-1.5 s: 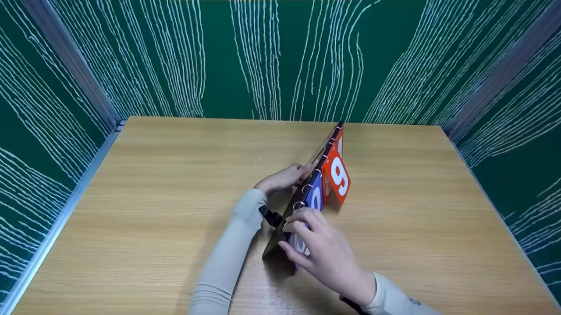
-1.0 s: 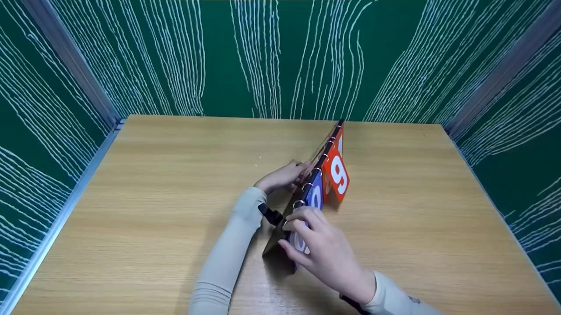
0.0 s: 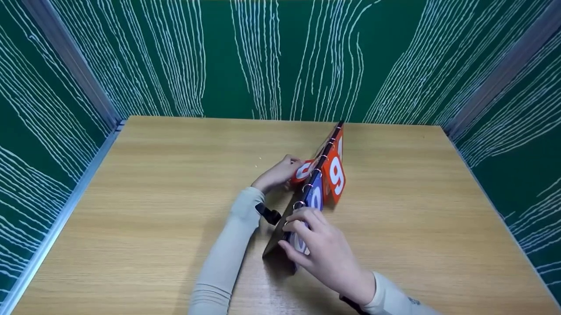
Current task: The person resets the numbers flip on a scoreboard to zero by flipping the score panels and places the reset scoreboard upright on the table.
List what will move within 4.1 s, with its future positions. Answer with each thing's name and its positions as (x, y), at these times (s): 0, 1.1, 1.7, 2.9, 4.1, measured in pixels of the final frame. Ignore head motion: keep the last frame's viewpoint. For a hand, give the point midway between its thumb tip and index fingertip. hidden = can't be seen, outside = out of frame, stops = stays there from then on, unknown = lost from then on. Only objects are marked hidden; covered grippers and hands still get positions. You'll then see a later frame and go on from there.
red number card (9 / 0): (303, 171) (299, 158) (297, 143) (323, 122) (358, 169)
left hand: (314, 160) (295, 143) (284, 125) (324, 130) (341, 157)

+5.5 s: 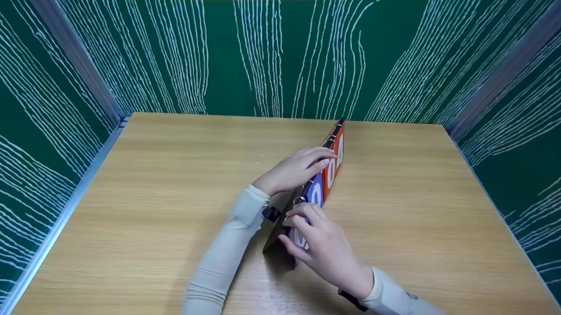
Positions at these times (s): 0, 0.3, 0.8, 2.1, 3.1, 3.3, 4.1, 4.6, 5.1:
left hand: (344, 156) (343, 156) (341, 152) (344, 148) (326, 135) (325, 138) (328, 153) (326, 154) (322, 153)

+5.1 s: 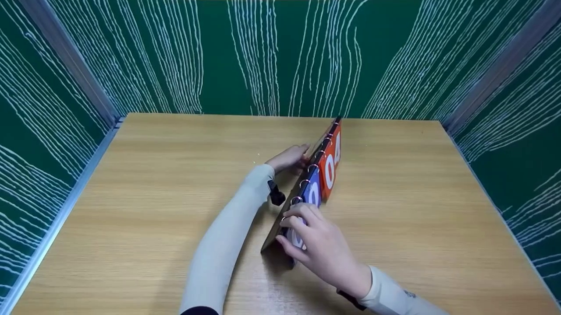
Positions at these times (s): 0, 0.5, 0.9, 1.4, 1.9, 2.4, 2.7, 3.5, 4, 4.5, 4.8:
red number card (4 / 6): (317, 143) (317, 139) (314, 137) (313, 137) (312, 135) (310, 133) (307, 130) (307, 115) (316, 108) (328, 104) (333, 104)
left hand: (319, 151) (317, 148) (312, 143) (308, 140) (306, 139) (300, 132) (297, 128) (292, 103) (303, 93) (321, 91) (330, 94)

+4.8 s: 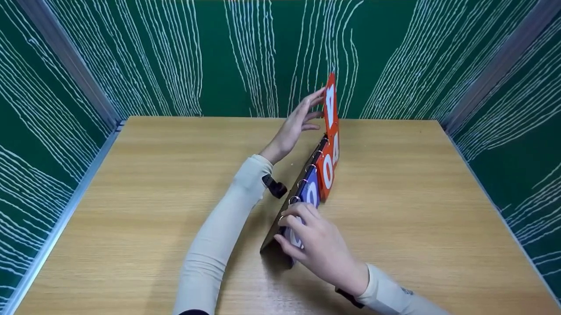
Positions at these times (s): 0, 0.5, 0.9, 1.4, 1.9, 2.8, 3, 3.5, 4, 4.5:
red number card (4 / 6): (330, 104) (338, 105) (355, 106) (365, 122) (366, 131) (342, 148) (339, 150) stops
left hand: (327, 94) (337, 102) (346, 112) (352, 128) (353, 136) (350, 144) (350, 144) (344, 137) (324, 128) (317, 141)

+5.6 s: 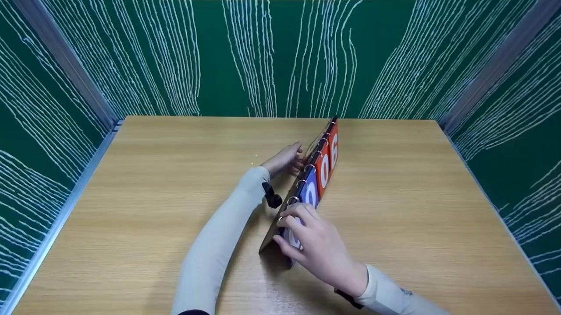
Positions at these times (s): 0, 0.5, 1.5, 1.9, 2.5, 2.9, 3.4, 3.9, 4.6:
red number card (6 / 8): (314, 144) (314, 144) (308, 139) (305, 130) (304, 117) (307, 111) (319, 108) (333, 105) (359, 114)
left hand: (313, 146) (312, 144) (300, 141) (289, 128) (283, 105) (287, 97) (311, 97) (332, 105) (350, 132)

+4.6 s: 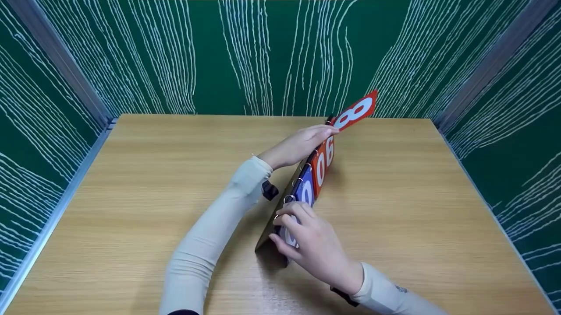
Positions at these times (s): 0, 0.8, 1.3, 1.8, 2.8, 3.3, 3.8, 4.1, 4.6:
red number card (6 / 8): (355, 113) (360, 130) (359, 127) (357, 141) (330, 149) stops
left hand: (346, 130) (346, 142) (347, 141) (348, 143) (342, 140) (338, 136) (321, 132) (315, 138) (312, 145)

